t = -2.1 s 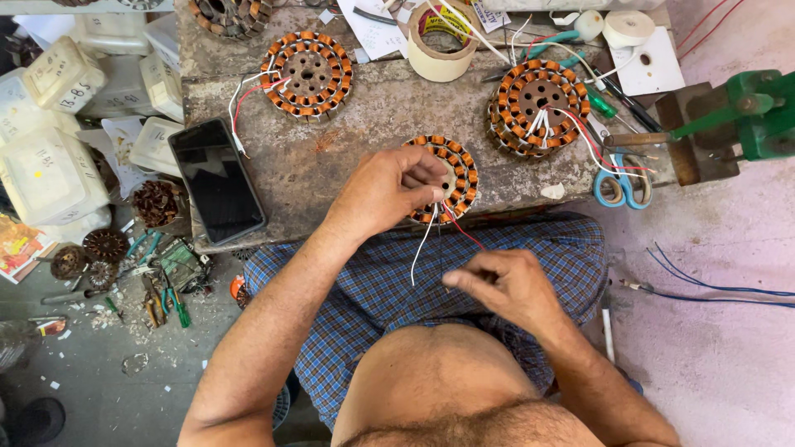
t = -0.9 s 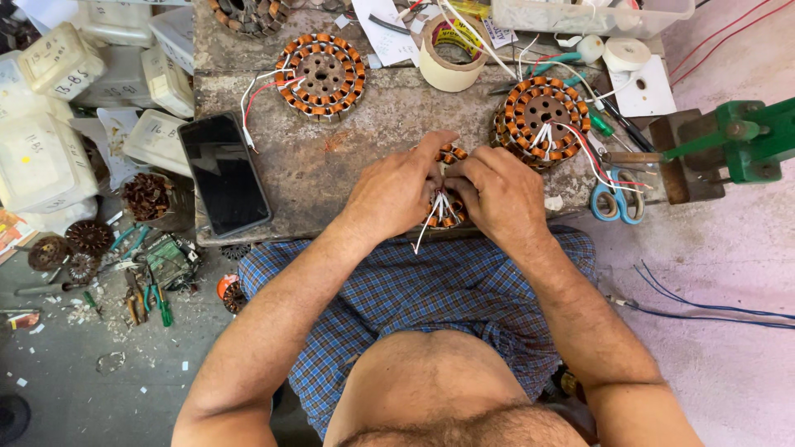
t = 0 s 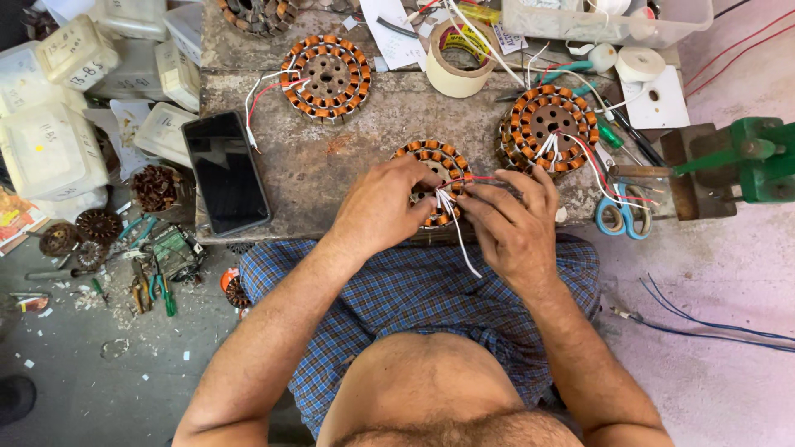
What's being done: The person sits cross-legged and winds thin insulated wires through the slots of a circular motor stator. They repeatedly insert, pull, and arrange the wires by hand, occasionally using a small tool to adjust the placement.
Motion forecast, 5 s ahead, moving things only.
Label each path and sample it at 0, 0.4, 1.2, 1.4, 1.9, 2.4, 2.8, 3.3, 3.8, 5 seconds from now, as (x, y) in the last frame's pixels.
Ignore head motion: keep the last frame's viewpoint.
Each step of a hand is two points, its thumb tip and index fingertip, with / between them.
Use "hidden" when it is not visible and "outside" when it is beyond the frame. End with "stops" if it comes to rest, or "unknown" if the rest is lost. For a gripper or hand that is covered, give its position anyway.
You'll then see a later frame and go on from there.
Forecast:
left hand: (431, 202)/(434, 186) (443, 195)/(434, 180) (437, 184)/(426, 174) (436, 184)/(425, 178) (439, 188)/(426, 184) (435, 181)/(423, 176) (438, 181)/(427, 180) (431, 182)/(424, 180) (415, 187)/(425, 177) (443, 186)/(434, 178)
right hand: (469, 216)/(465, 198) (453, 222)/(460, 198) (470, 218)/(479, 198) (447, 228)/(461, 201) (448, 218)/(464, 181) (449, 218)/(466, 177) (450, 215)/(471, 172) (457, 220)/(446, 186) (464, 209)/(467, 168) (449, 197)/(456, 185)

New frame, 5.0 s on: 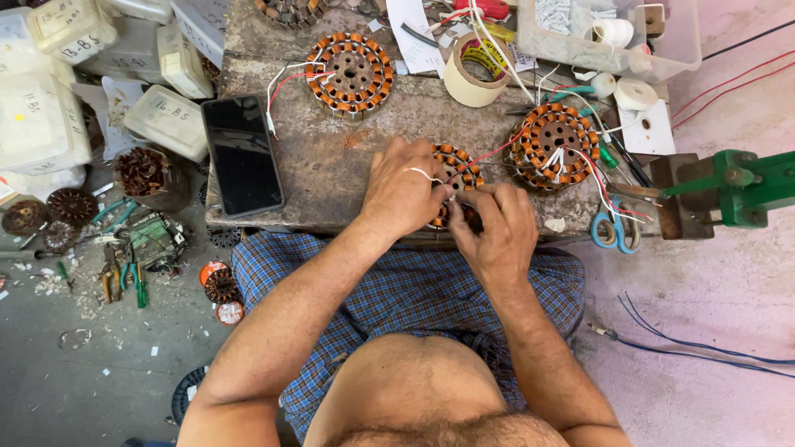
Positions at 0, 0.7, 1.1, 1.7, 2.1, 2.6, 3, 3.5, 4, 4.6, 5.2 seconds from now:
copper-wound stator with red, white and black leads: (445, 187) (438, 188) (441, 190) (441, 191) (437, 187) (436, 182) (437, 185) (535, 226) (565, 128) (569, 133) (569, 133)
left hand: (447, 195)/(439, 187) (449, 152)/(442, 151) (458, 130)/(460, 123) (454, 127)/(460, 119) (454, 109)/(450, 130) (383, 131)/(371, 92) (400, 160)/(390, 128) (393, 162)/(382, 128) (405, 169)/(399, 144) (410, 176)/(405, 154) (418, 184)/(415, 175)
right hand: (454, 205)/(463, 194) (436, 223)/(451, 198) (438, 225)/(453, 199) (436, 226)/(451, 200) (435, 222)/(449, 195) (446, 241)/(483, 165) (418, 240)/(444, 137) (505, 274)/(544, 182) (536, 159)/(598, 89) (534, 177)/(616, 107) (330, 129)/(335, 23)

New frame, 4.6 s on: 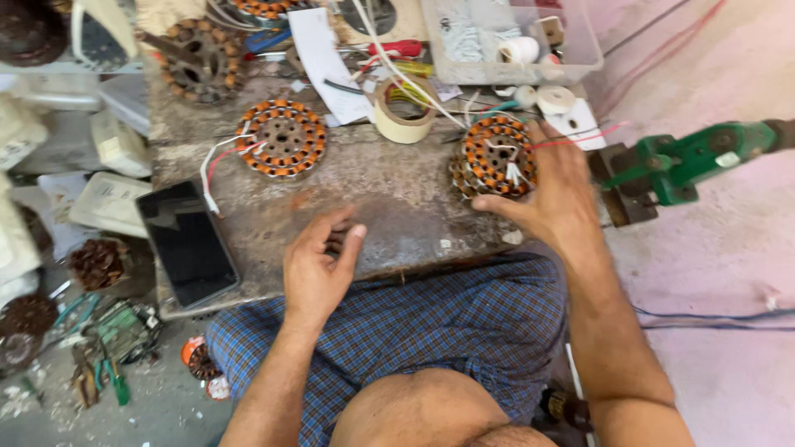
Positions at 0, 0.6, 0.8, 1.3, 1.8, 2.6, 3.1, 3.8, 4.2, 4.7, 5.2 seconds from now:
copper-wound stator with sleeved red and white leads: (281, 138) (281, 138) (280, 138) (398, 191) (406, 236) (414, 232) (414, 232) (414, 232) (413, 232) stops
left hand: (360, 230)/(351, 210) (370, 237)/(365, 228) (373, 236)/(364, 225) (379, 250)/(373, 239) (384, 327)/(389, 309) (401, 343)/(397, 317) (409, 342)/(402, 316) (428, 334)/(421, 321) (422, 313)/(413, 299) (393, 251)/(390, 232) (396, 254)/(392, 244)
right hand: (479, 205)/(534, 127) (275, 198)/(259, 98) (274, 189)/(256, 99) (403, 256)/(369, 146) (422, 289)/(372, 205) (417, 339)/(410, 334) (423, 307)/(419, 296) (412, 267)/(417, 263) (411, 239)/(405, 231) stops

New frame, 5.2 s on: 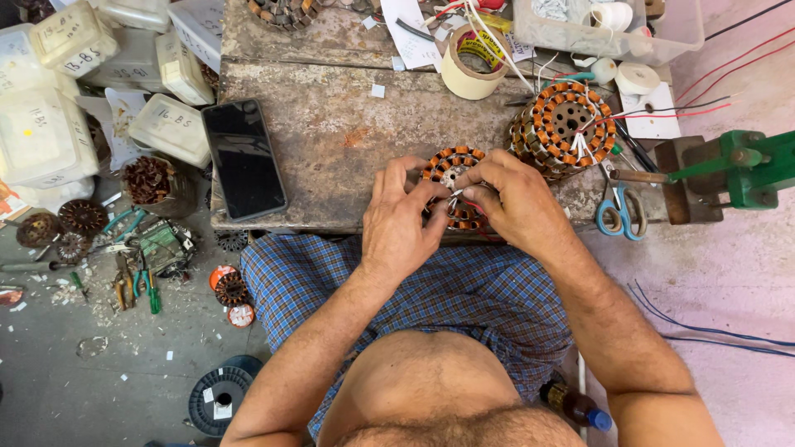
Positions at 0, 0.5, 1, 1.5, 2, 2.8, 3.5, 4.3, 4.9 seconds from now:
left hand: (442, 207)/(440, 195) (443, 205)/(439, 195) (440, 209)/(438, 195) (442, 202)/(438, 197) (443, 201)/(438, 195) (443, 202)/(440, 196) (435, 203)/(443, 184) (485, 280)/(482, 268) (473, 267)/(469, 271)
right hand: (466, 195)/(462, 183) (463, 201)/(460, 185) (463, 205)/(460, 188) (466, 206)/(466, 197) (464, 206)/(459, 189) (463, 211)/(460, 190) (457, 210)/(458, 193) (493, 239)/(484, 193) (493, 274)/(483, 256)

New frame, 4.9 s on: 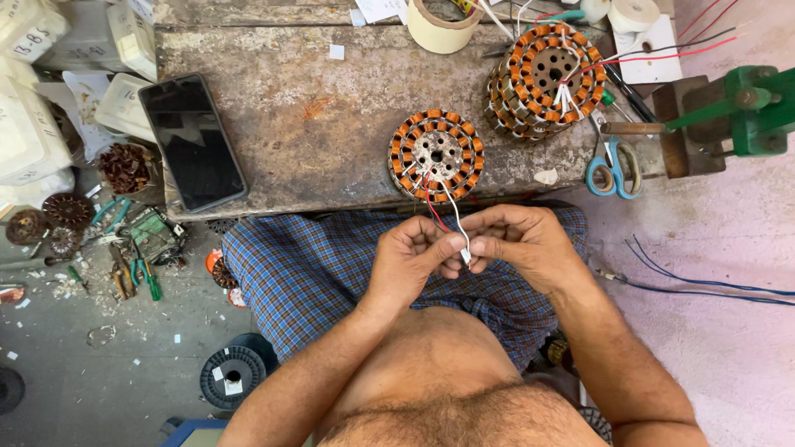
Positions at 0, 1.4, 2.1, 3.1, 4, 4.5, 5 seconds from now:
left hand: (455, 238)/(452, 242) (460, 264)/(460, 253) (461, 266)/(462, 255) (402, 184)/(391, 173) (409, 170)/(403, 164) (409, 170)/(404, 163) (413, 175)/(407, 158)
right hand: (476, 243)/(466, 225) (445, 238)/(443, 187) (460, 218)/(463, 205) (436, 173)/(429, 154) (431, 170)/(421, 153) (426, 173)/(430, 157) (441, 172)/(427, 138)

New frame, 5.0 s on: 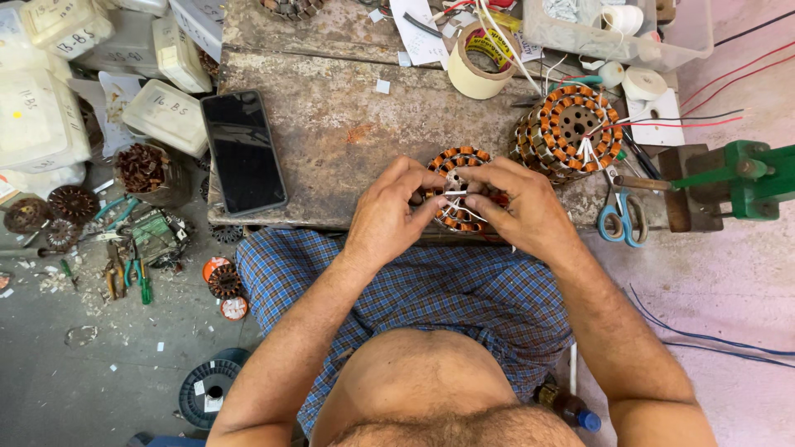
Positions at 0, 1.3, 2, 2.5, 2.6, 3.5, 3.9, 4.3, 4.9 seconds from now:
left hand: (443, 204)/(439, 188) (461, 275)/(456, 257) (475, 300)/(481, 302) (480, 312)/(477, 311) (484, 312)/(480, 308) (457, 209)/(456, 200) (455, 211)/(453, 203) stops
right hand: (469, 204)/(461, 172) (534, 245)/(526, 226) (488, 289)/(472, 286) (491, 231)/(487, 222) (476, 214)/(475, 202) (479, 208)/(479, 197) (473, 216)/(471, 201) stops

